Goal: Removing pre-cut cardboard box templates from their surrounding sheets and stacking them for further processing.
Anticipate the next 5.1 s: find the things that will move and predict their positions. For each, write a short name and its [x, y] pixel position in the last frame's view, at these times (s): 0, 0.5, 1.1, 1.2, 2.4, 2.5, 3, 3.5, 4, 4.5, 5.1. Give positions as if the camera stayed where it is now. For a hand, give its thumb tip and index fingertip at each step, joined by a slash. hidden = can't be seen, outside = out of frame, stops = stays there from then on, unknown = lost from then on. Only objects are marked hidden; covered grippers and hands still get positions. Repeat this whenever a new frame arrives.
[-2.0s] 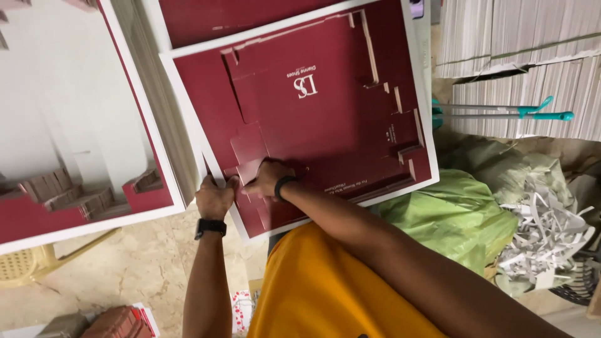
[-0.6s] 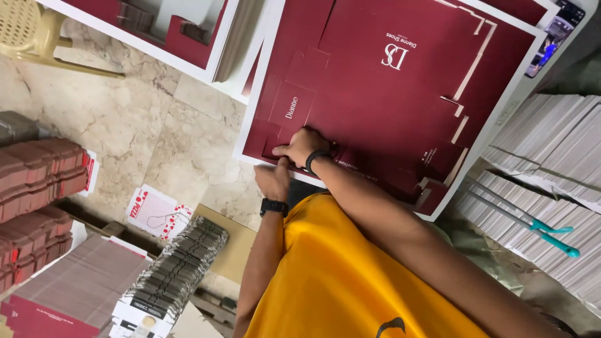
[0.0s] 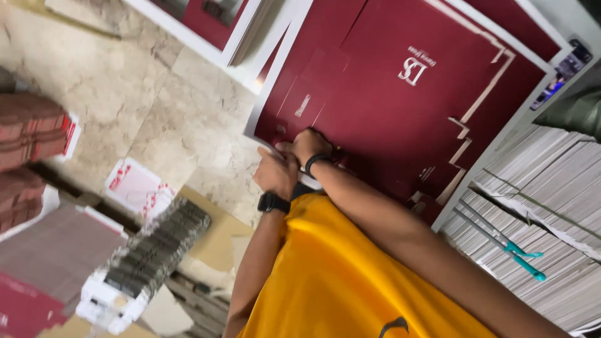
bunch of maroon die-cut shoe box templates: [387, 105] [389, 102] [395, 98] [396, 101] [402, 100] [402, 100] [400, 94] [405, 93] [415, 104] [413, 110] [403, 110]
bunch of white-edged maroon cardboard sheet frames: [305, 47] [308, 42] [317, 35] [314, 35] [316, 34] [318, 33] [314, 32] [317, 24] [311, 20] [328, 16] [314, 16]
left hand: [288, 155]/[268, 154] [238, 122]/[233, 123] [279, 87]/[266, 90] [291, 93]/[282, 82] [307, 44]/[289, 47] [311, 51]/[291, 58] [304, 56]/[286, 65] [311, 36]/[300, 44] [291, 52]/[289, 59] [308, 81]/[285, 88] [280, 131]/[255, 92]
right hand: [278, 145]/[292, 151] [285, 149]/[296, 157] [284, 103]/[289, 121] [277, 106]/[287, 124] [311, 74]/[307, 101] [308, 73]/[306, 99] [309, 70]/[304, 93] [311, 67]/[308, 84] [320, 70]/[311, 89] [328, 76]/[320, 89] [310, 94]/[305, 106]

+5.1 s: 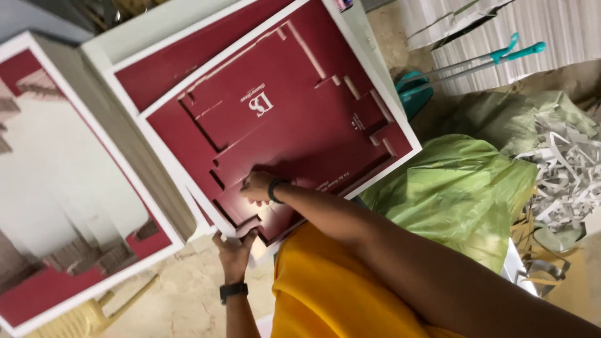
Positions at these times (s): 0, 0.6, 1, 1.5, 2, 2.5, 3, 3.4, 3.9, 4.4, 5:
bunch of white-edged maroon cardboard sheet frames: [188, 164] [200, 163] [196, 167] [202, 167] [198, 163] [197, 164] [194, 163] [151, 172] [197, 161] stops
left hand: [257, 233]/[221, 232] [265, 233]/[237, 237] [258, 227]/[239, 233] [268, 229]/[263, 245] [247, 229]/[249, 234] [272, 226]/[238, 222] [264, 246]/[240, 233] [197, 237]/[176, 250] [268, 230]/[247, 226] [216, 145]/[164, 150] [179, 138]/[166, 156]
right hand: [241, 195]/[250, 202] [268, 235]/[284, 231] [259, 239]/[281, 233] [265, 222]/[281, 216] [274, 217]/[279, 211] [387, 150]/[386, 112] [395, 140]/[401, 122] [421, 72]/[424, 41] [401, 136]/[401, 118] [396, 139]/[392, 116] [397, 142]/[395, 124]

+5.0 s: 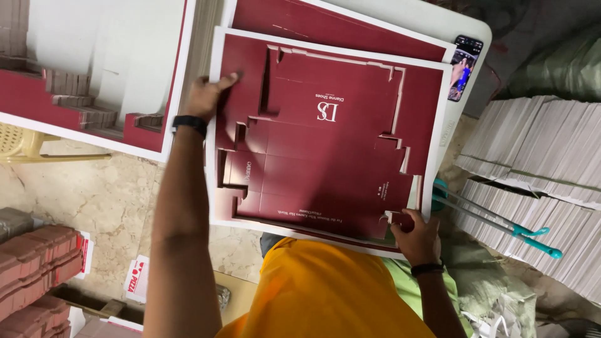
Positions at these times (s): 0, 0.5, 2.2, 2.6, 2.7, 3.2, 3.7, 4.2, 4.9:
bunch of white-edged maroon cardboard sheet frames: [235, 101] [239, 97] [50, 315] outside outside outside outside outside [23, 99]
left hand: [240, 76]/[214, 77] [243, 78]/[230, 88] unknown
right hand: [393, 228]/[404, 214] [403, 226]/[416, 214] [544, 161]/[560, 138] [385, 80]/[379, 33] [333, 39]/outside outside outside outside outside

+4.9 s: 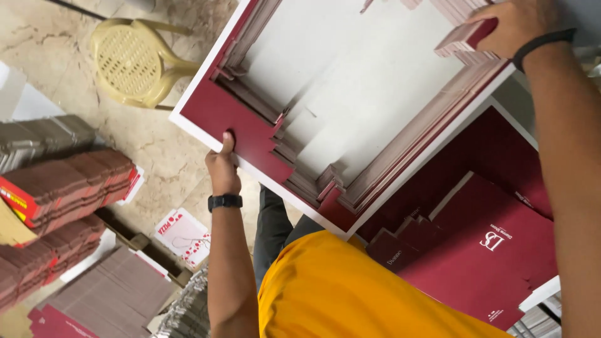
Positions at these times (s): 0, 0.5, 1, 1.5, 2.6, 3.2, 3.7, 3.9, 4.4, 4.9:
left hand: [229, 132]/[233, 130] [283, 129]/[272, 115] [280, 117]/[275, 132] [283, 134]/[267, 85] [215, 139]/[257, 102] [244, 140]/[240, 60] [213, 100]/[199, 53] [212, 98]/[199, 73] [206, 93]/[205, 85] [197, 87]/[189, 71]
right hand: [478, 39]/[473, 20] [477, 44]/[475, 18] [482, 43]/[476, 15] [493, 74]/[506, 12] [289, 186]/[297, 174] [362, 193]/[383, 200] [362, 196]/[379, 198] [362, 199]/[378, 199] [359, 199]/[375, 201] [360, 203]/[372, 212]

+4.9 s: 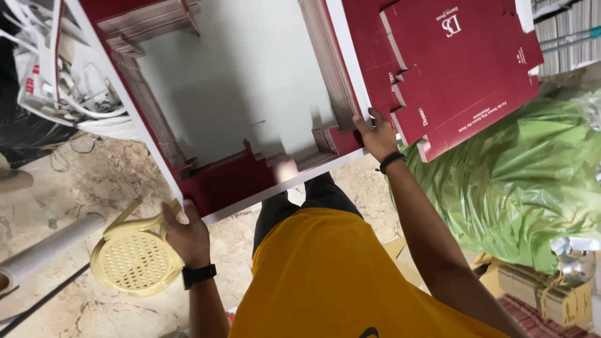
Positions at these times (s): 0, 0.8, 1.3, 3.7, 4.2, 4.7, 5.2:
bunch of maroon die-cut shoe box templates: [465, 64] [433, 67] [453, 57] outside outside outside outside
bunch of white-edged maroon cardboard sheet frames: [237, 183] [261, 165] [261, 165] hidden hidden hidden hidden
left hand: [185, 200]/[169, 200] [399, 162]/[384, 154] [422, 125]/[420, 139] outside outside outside outside
right hand: [356, 117]/[370, 112] [526, 91]/[534, 88] [522, 42]/[517, 38] outside outside outside outside

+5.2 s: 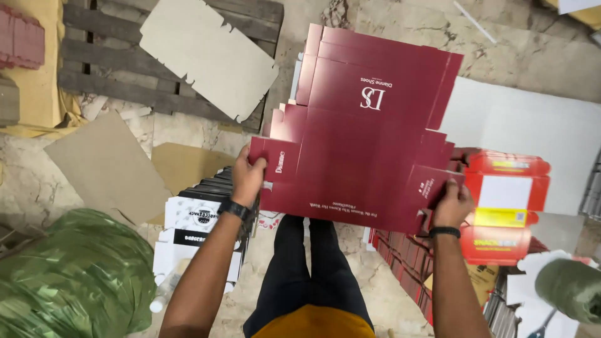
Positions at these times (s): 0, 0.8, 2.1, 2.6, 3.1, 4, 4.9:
bunch of maroon die-cut shoe box templates: [362, 136] [342, 128] [341, 133] [344, 126] [344, 122] [344, 122] hidden
left hand: [266, 164]/[258, 146] [262, 164]/[268, 125] [269, 147]/[260, 143] [283, 179]/[265, 161] [275, 253]/[274, 252] [268, 333]/[265, 321] outside
right hand: [448, 182]/[455, 185] [400, 184]/[399, 147] [406, 169]/[414, 167] [399, 205]/[411, 203] [368, 302]/[374, 297] outside outside

